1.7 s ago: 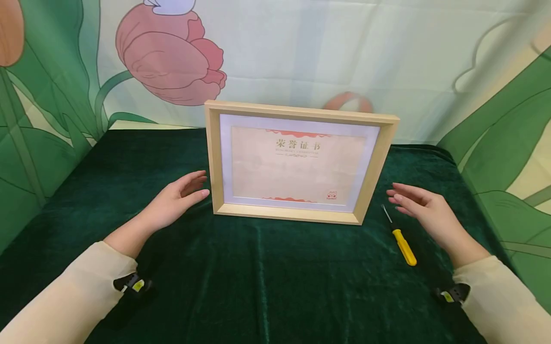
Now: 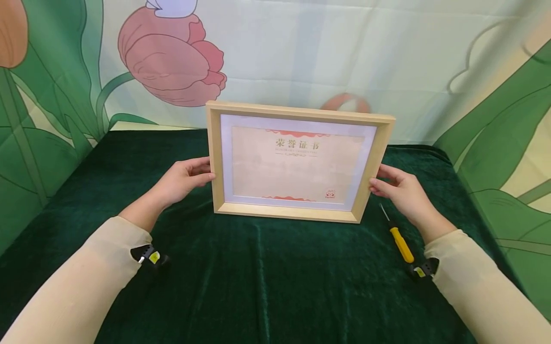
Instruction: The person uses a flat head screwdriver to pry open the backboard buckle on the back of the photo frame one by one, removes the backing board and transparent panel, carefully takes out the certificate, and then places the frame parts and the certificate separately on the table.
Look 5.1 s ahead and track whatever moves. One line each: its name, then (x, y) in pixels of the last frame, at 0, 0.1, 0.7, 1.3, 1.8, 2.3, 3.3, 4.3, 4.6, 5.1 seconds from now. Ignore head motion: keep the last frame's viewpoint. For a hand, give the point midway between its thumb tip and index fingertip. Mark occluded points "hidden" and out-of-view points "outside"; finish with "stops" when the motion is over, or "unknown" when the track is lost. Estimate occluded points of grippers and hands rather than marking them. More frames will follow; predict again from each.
wooden photo frame: (294, 164) (293, 165) (293, 166) (294, 164) (295, 163) (300, 173) (295, 189) (292, 189) (295, 189) (295, 193)
left hand: (222, 169) (222, 169) (222, 168) (220, 166) (217, 164) (216, 173) (219, 175) (217, 168) (212, 158) (220, 175)
right hand: (363, 172) (363, 171) (364, 172) (366, 170) (369, 172) (371, 181) (372, 187) (374, 192) (375, 191) (371, 194)

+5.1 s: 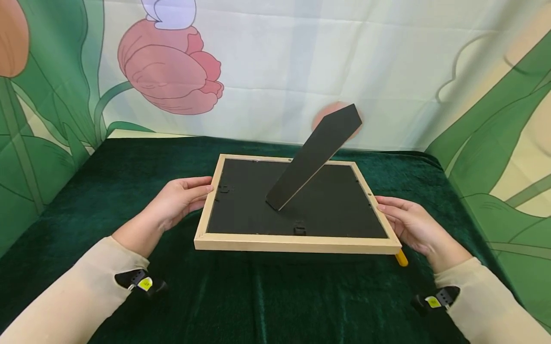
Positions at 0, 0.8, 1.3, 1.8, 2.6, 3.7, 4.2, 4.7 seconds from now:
wooden photo frame: (293, 199) (289, 208) (284, 210) stops
yellow-handled flat head screwdriver: (401, 258) (401, 258) (401, 258) (401, 258) (401, 258) (401, 258) (391, 225) (397, 206)
right hand: (367, 200) (358, 207) (351, 211) (351, 210) (348, 213) (382, 222) (385, 234) (397, 212)

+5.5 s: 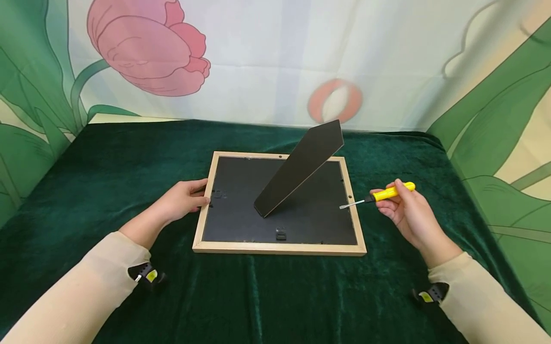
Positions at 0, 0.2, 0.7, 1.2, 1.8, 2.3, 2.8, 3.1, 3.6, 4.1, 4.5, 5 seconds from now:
yellow-handled flat head screwdriver: (380, 195) (368, 196) (347, 202) (344, 202) (341, 202) (339, 201) (333, 201) (331, 200) (332, 200) (329, 198) (330, 195) (337, 198)
left hand: (216, 187) (216, 187) (215, 194) (216, 222) (219, 224) stops
right hand: (381, 183) (364, 184) (338, 189) (332, 192) (332, 188) (330, 185) (326, 185) (321, 183) (320, 184) (319, 185) (321, 185) (329, 196)

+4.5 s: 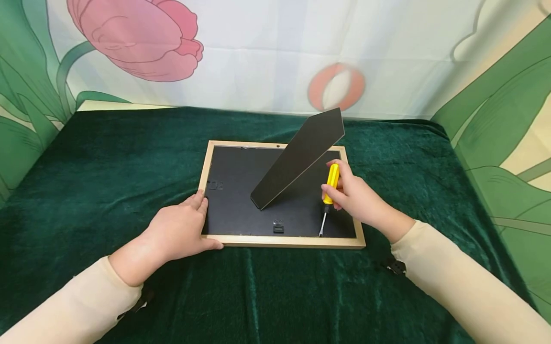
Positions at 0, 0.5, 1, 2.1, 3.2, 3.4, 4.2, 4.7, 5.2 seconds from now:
yellow-handled flat head screwdriver: (329, 196) (336, 204) (336, 217) (340, 222) (274, 190) (283, 184) (290, 189) (283, 185) (276, 191)
right hand: (321, 177) (328, 189) (329, 208) (331, 212) (277, 176) (286, 171) (293, 174) (287, 171) (279, 177)

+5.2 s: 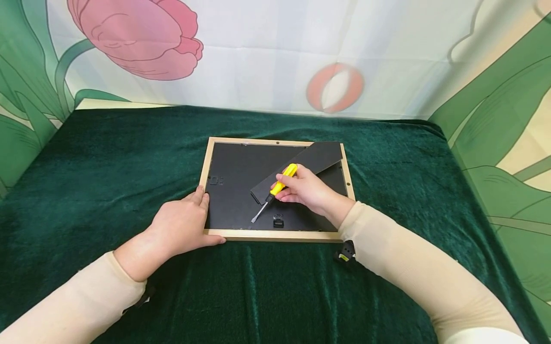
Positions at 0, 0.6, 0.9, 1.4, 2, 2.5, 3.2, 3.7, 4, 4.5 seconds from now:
yellow-handled flat head screwdriver: (275, 190) (272, 194) (271, 195) (267, 193) (260, 200) (259, 210) (265, 219) (267, 186) (262, 180) (241, 184)
right hand: (279, 176) (274, 180) (273, 182) (268, 182) (257, 195) (256, 211) (265, 218) (269, 181) (260, 178) (248, 184)

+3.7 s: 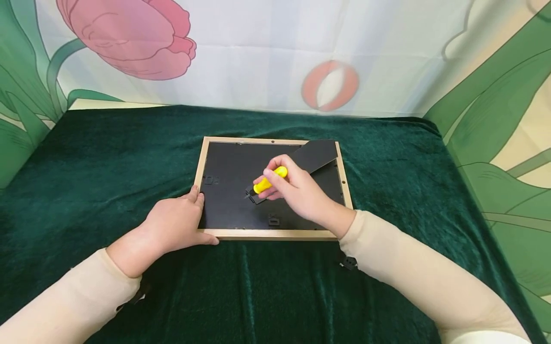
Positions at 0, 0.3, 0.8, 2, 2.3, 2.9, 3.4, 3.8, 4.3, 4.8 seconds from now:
yellow-handled flat head screwdriver: (262, 185) (256, 179) (236, 183) (229, 184) (227, 184) (225, 178) (214, 178) (197, 169) (222, 177) (228, 177)
right hand: (263, 180) (255, 177) (242, 184) (235, 183) (232, 183) (230, 175) (215, 179) (199, 176) (230, 171) (238, 173)

